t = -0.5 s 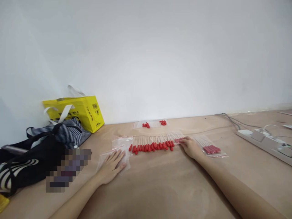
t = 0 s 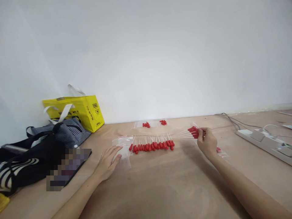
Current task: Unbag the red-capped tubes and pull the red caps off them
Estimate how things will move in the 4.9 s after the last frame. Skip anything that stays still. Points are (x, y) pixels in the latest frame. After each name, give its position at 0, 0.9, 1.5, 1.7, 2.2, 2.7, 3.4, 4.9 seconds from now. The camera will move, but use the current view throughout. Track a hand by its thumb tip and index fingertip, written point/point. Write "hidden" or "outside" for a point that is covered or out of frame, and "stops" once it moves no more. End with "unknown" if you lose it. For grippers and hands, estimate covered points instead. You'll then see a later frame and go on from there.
clear zip bag: (188, 133) (153, 192) (152, 194) (152, 194) (152, 196) (150, 197) (150, 193) (154, 178)
left hand: (120, 154)/(123, 148) (151, 161)/(153, 161) (155, 169)/(156, 171) (155, 169)/(154, 171) (153, 169)/(154, 173) (154, 169)/(153, 175) (153, 168)/(156, 169) (156, 184)/(158, 165)
right hand: (199, 130)/(199, 131) (159, 164)/(160, 162) (158, 168)/(159, 163) (158, 168)/(159, 164) (160, 164)/(157, 164) (160, 174)/(155, 176) (167, 168)/(163, 172) (161, 184)/(162, 175)

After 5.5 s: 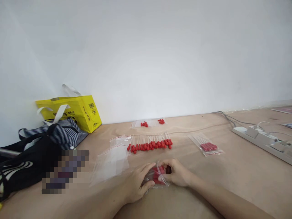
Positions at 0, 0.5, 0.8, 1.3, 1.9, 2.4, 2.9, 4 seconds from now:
clear zip bag: (154, 176) (154, 175) (154, 176) (155, 176) (154, 175) (153, 176) (155, 174) (155, 185)
red-capped tube: hidden (173, 158) (183, 137) (176, 139) (182, 138) (182, 138) hidden hidden
bunch of red-capped tubes: hidden hidden hidden hidden hidden (158, 173) (179, 142) (178, 141)
red-capped tube: hidden hidden hidden hidden hidden hidden (154, 178) (150, 173)
left hand: (153, 183)/(156, 165) (151, 183)/(155, 167) (151, 183)/(155, 167) (151, 183)/(155, 167) (153, 182)/(156, 165) (153, 183)/(157, 167) (151, 182)/(155, 166) (147, 168)/(146, 157)
right hand: (160, 181)/(160, 175) (179, 154)/(179, 152) (183, 136)/(185, 136) (174, 142)/(174, 140) (158, 172)/(156, 167) (158, 181)/(158, 178) (186, 142)/(184, 141) (165, 165)/(168, 164)

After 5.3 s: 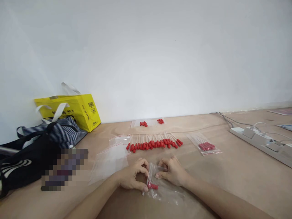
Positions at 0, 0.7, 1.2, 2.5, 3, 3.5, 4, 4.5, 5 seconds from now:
clear zip bag: (164, 189) (161, 178) (162, 180) (108, 160) (109, 168) stops
clear zip bag: (204, 144) (204, 144) (204, 144) (204, 145) (171, 161) (153, 179) (150, 173) (149, 176) (149, 178)
red-capped tube: (156, 188) (143, 167) (133, 144) hidden hidden hidden hidden hidden hidden
left hand: (150, 194)/(150, 184) (137, 164)/(140, 165) (136, 144)/(135, 146) (123, 158)/(121, 150) (120, 151)/(122, 145) (156, 190)/(157, 164) (153, 181)/(154, 162) (153, 163)/(162, 161) (153, 164)/(156, 168)
right hand: (156, 176)/(160, 171) (160, 166)/(163, 168) (159, 166)/(163, 170) (198, 141)/(205, 145) (171, 159)/(172, 154) (166, 158)/(170, 164) (160, 167)/(162, 171) (156, 165)/(161, 172) (159, 164)/(162, 171)

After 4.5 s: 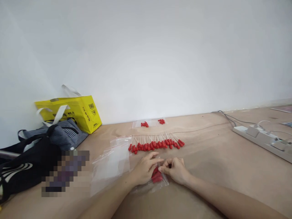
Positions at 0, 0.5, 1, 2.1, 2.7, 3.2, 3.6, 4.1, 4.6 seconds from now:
bunch of red-capped tubes: hidden hidden hidden hidden hidden (158, 175) (172, 168) (180, 165) (186, 156)
left hand: (156, 165)/(164, 162) (155, 165)/(159, 170) (154, 164)/(158, 170) (151, 194)/(151, 163) (152, 184)/(153, 163) (151, 183)/(153, 164) (150, 184)/(153, 164) stops
right hand: (159, 167)/(164, 174) (161, 165)/(164, 172) (164, 170)/(160, 174) (168, 172)/(164, 174) (163, 185)/(161, 171) (161, 183)/(162, 177) (178, 176)/(176, 165) (187, 169)/(184, 164) (186, 161)/(183, 160)

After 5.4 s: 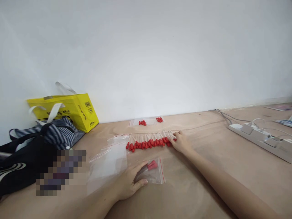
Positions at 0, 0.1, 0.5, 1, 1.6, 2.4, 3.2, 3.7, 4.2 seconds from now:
clear zip bag: (149, 172) (150, 172) (150, 173) (150, 173) (149, 173) (149, 173) (114, 154) (107, 165) (105, 168)
bunch of red-capped tubes: (150, 167) (150, 167) (150, 167) (150, 167) (152, 170) (182, 134) (176, 138) stops
left hand: (146, 182)/(149, 163) (146, 182)/(148, 162) (146, 181)/(149, 162) (146, 181)/(148, 157) (146, 181)/(148, 158) (142, 167)/(143, 161) (112, 148)/(110, 152) (122, 157)/(120, 149) (135, 166)/(139, 154)
right hand: (170, 137)/(173, 136) (173, 136)/(174, 135) (174, 138)/(173, 135) (157, 168)/(154, 166) (155, 175)/(156, 169) (183, 134)/(184, 134) (175, 144)/(173, 142) (167, 166)/(161, 155) (165, 178)/(157, 160)

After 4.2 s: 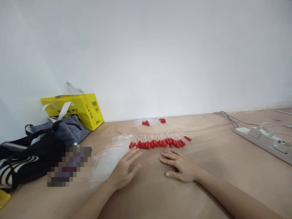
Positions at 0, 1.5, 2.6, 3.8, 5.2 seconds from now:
thin clear tube: hidden (157, 157) (160, 163) (160, 159) (166, 154)
red tube cap: hidden (149, 159) (154, 163) (148, 159) (153, 142)
left hand: (138, 164)/(142, 153) (152, 160)/(154, 161) (151, 163)/(155, 163) (146, 160)/(153, 154) (158, 142)/(154, 139)
right hand: (168, 178)/(160, 160) (163, 156)/(163, 158) (160, 161)/(159, 164) (164, 160)/(162, 163) (172, 154)/(170, 158)

